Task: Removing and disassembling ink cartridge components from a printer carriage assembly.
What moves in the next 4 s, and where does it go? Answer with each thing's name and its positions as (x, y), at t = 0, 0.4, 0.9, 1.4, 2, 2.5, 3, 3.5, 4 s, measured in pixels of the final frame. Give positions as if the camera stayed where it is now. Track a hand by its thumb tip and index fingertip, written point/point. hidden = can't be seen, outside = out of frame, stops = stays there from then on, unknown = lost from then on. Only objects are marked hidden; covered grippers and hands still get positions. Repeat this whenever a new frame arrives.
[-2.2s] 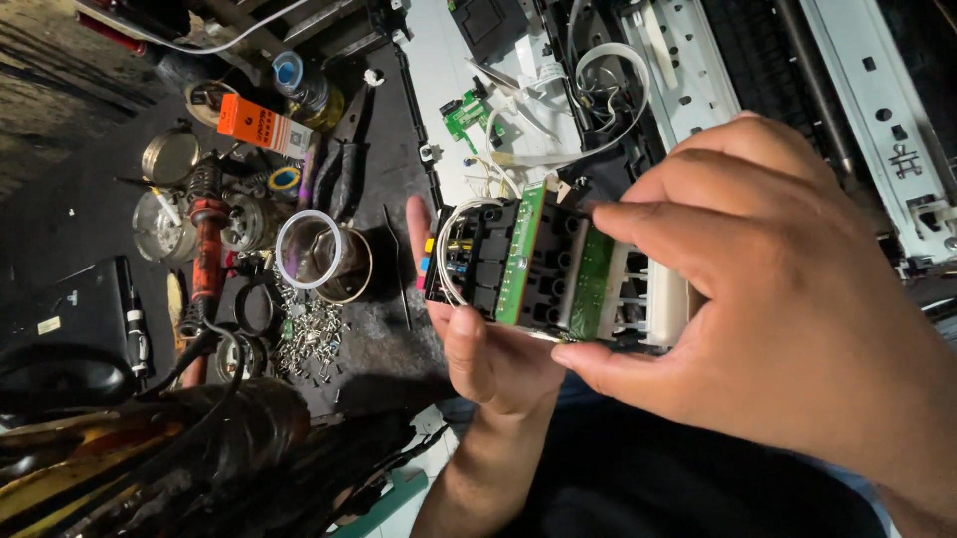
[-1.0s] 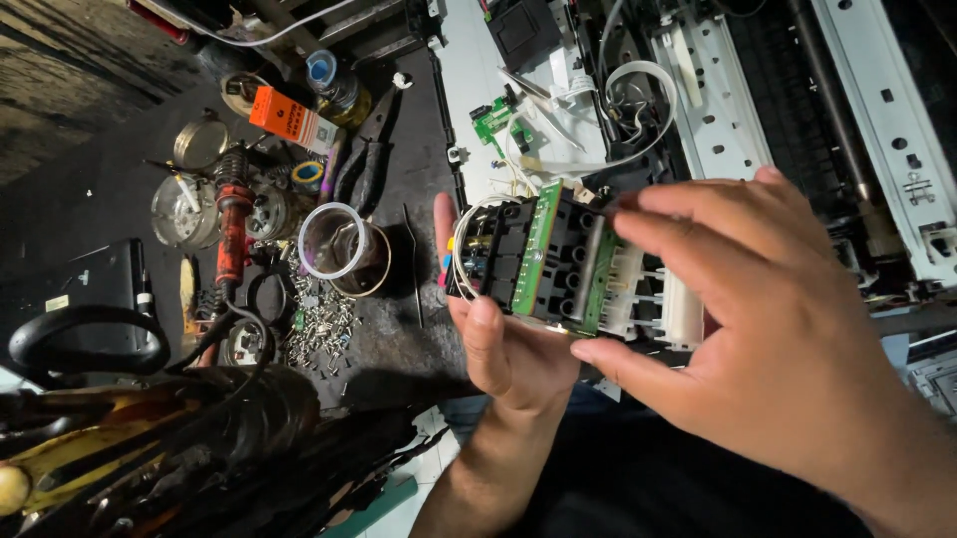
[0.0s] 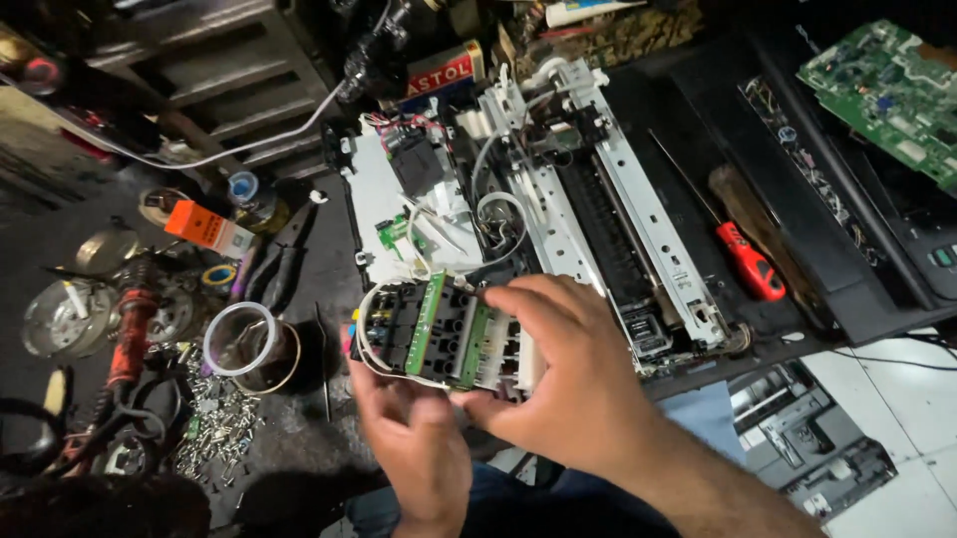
black ink cartridge holder assembly with green circuit board and colored tabs: (441, 335) (419, 347) (400, 329) (422, 274) (420, 266) (405, 274) (398, 268) (409, 266) (400, 265)
left hand: (436, 399)/(354, 328) (458, 394)/(313, 319) (424, 373)/(276, 277) (440, 315)/(342, 216) (436, 311)/(313, 226) (425, 308)/(313, 223) (423, 303)/(337, 221) (435, 297)/(342, 219) (428, 293)/(354, 226)
right hand: (460, 399)/(490, 291) (437, 398)/(481, 316) (488, 441)/(543, 282) (584, 374)/(594, 349) (486, 370)/(491, 337) (489, 338)/(497, 338) (475, 332)/(495, 330) (542, 347)/(539, 337) (494, 319)/(508, 326)

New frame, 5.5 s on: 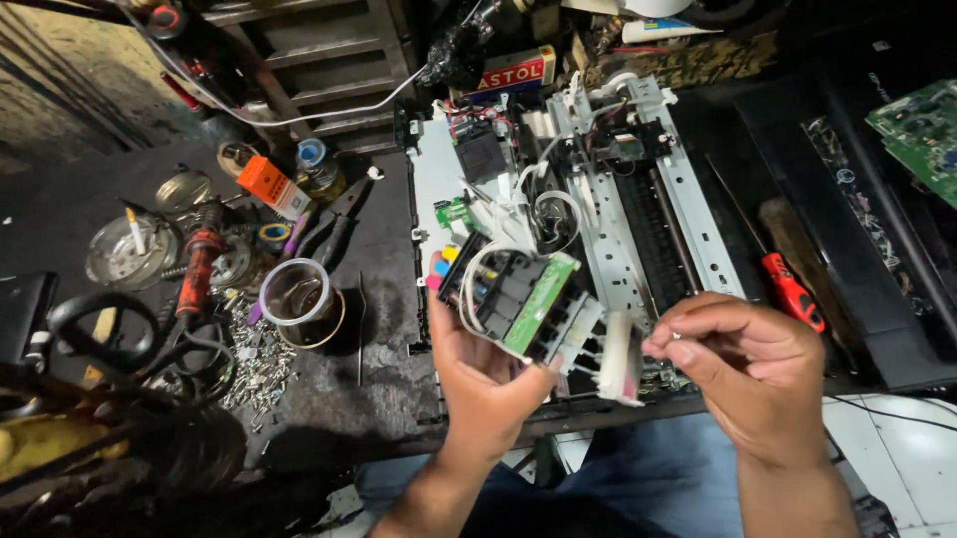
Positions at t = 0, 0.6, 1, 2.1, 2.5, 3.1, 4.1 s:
small silver screw: (674, 336) (650, 337) (611, 339) (568, 340) stops
left hand: (553, 358)/(457, 258) (538, 347)/(447, 262) (539, 342)/(443, 252) (553, 348)/(441, 256) (554, 347)/(445, 261) (547, 357)/(447, 265) (545, 356)/(437, 264)
right hand: (666, 353)/(675, 334) (641, 344)/(650, 333) (596, 335)/(606, 330) (572, 336)/(573, 336) (569, 342)/(575, 343) (580, 349)/(582, 346) (572, 338)/(579, 351)

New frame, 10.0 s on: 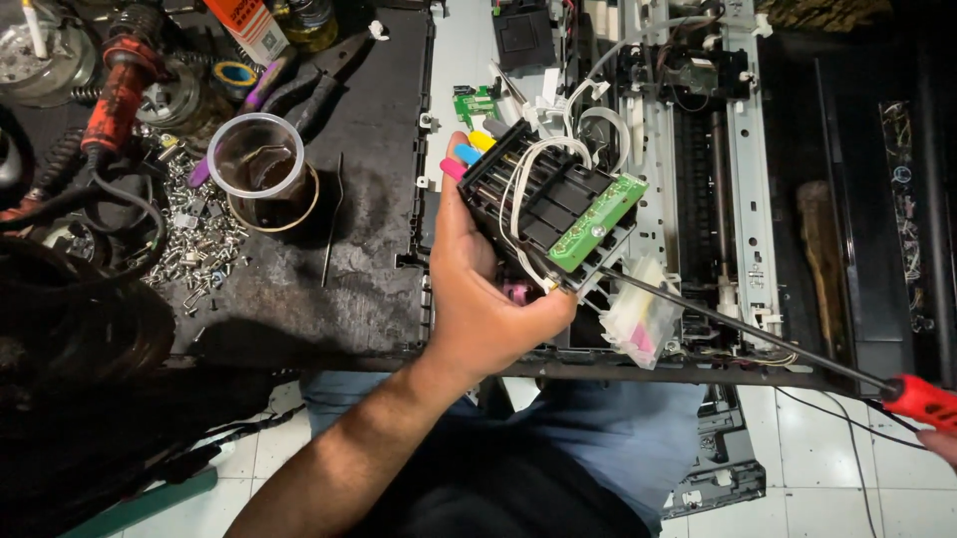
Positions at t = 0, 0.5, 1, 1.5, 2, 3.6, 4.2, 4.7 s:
left hand: (558, 276)/(466, 137) (559, 278)/(462, 138) (566, 280)/(467, 136) (570, 281)/(469, 135) (576, 282)/(472, 137) (577, 282)/(477, 133) (576, 284)/(481, 131) (580, 286)/(489, 142)

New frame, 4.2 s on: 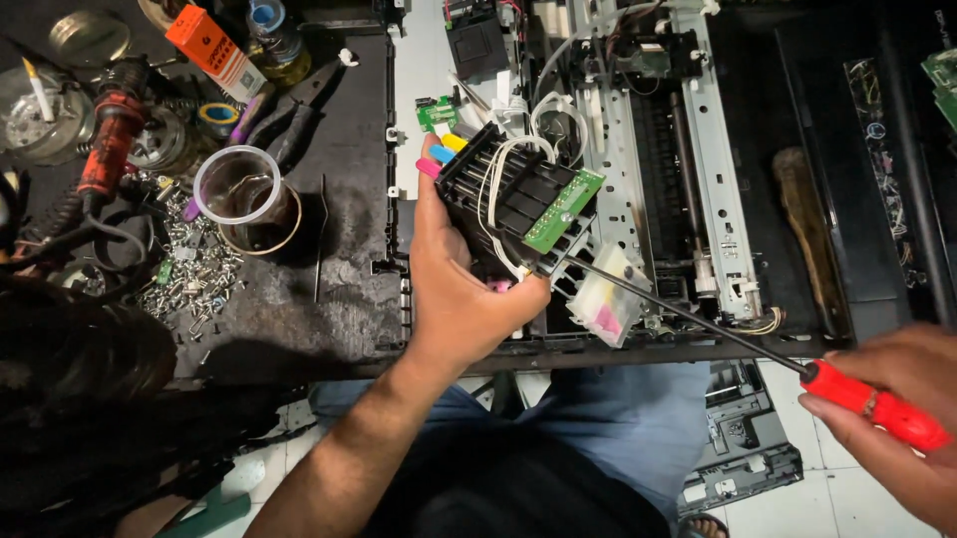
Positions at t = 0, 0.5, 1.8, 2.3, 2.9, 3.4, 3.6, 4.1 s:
black ink cartridge holder assembly with green circuit board and colored tabs: (526, 206) (532, 205) (542, 213) (582, 170) (612, 167) (618, 155) (597, 161) (546, 183)
long screwdriver with red handle: (760, 351) (771, 336) (865, 356) (825, 255) (772, 228) stops
left hand: (537, 266)/(430, 133) (540, 268)/(440, 142) (551, 266)/(438, 137) (617, 238)/(466, 55) (660, 234)/outside (661, 209)/outside (645, 217)/outside (551, 206)/(453, 59)
right hand: (818, 413)/(827, 355) (834, 385)/(833, 338) (877, 381)/(866, 325) (818, 308)/(850, 272) (788, 321)/(784, 232) (757, 303)/(845, 267) (659, 287)/(678, 254) (660, 265)/(623, 272)

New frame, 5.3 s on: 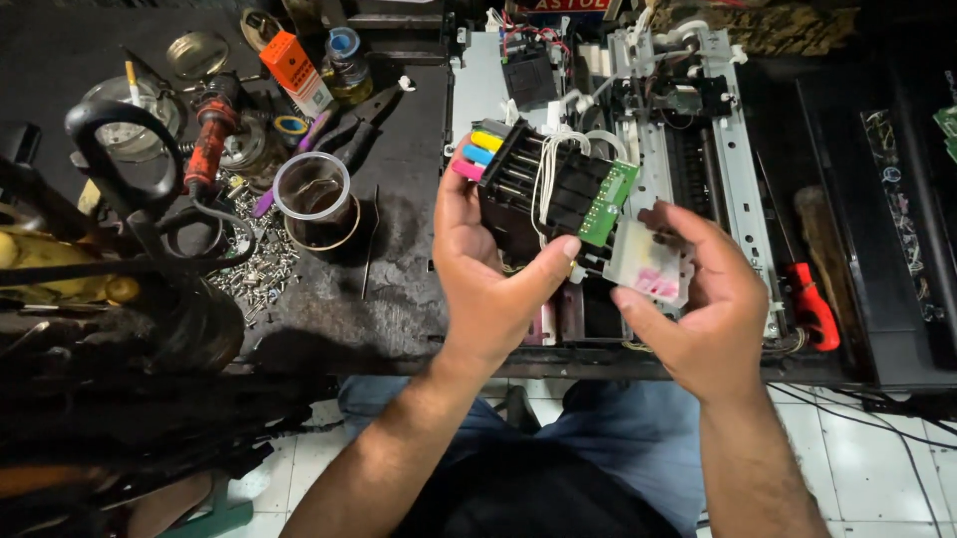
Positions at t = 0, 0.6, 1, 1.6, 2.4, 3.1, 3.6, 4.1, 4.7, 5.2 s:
black ink cartridge holder assembly with green circuit board and colored tabs: (568, 197) (569, 194) (570, 191) (576, 187) (591, 192) (560, 180) (537, 167) (536, 183) (545, 184) (551, 190)
left hand: (574, 237)/(484, 143) (577, 228)/(465, 113) (582, 224)/(464, 102) (614, 231)/(477, 90) (628, 233)/(519, 100) (585, 220)/(461, 101) (547, 195)/(468, 164) (552, 208)/(455, 155) (586, 212)/(463, 95) (587, 221)/(490, 79)
right hand: (620, 289)/(667, 209) (601, 294)/(603, 238) (602, 299)/(602, 220) (594, 303)/(609, 240) (578, 293)/(660, 131) (611, 289)/(692, 137) (635, 349)/(674, 284) (655, 236)/(676, 186) (566, 269)/(634, 183) (589, 280)/(630, 178)

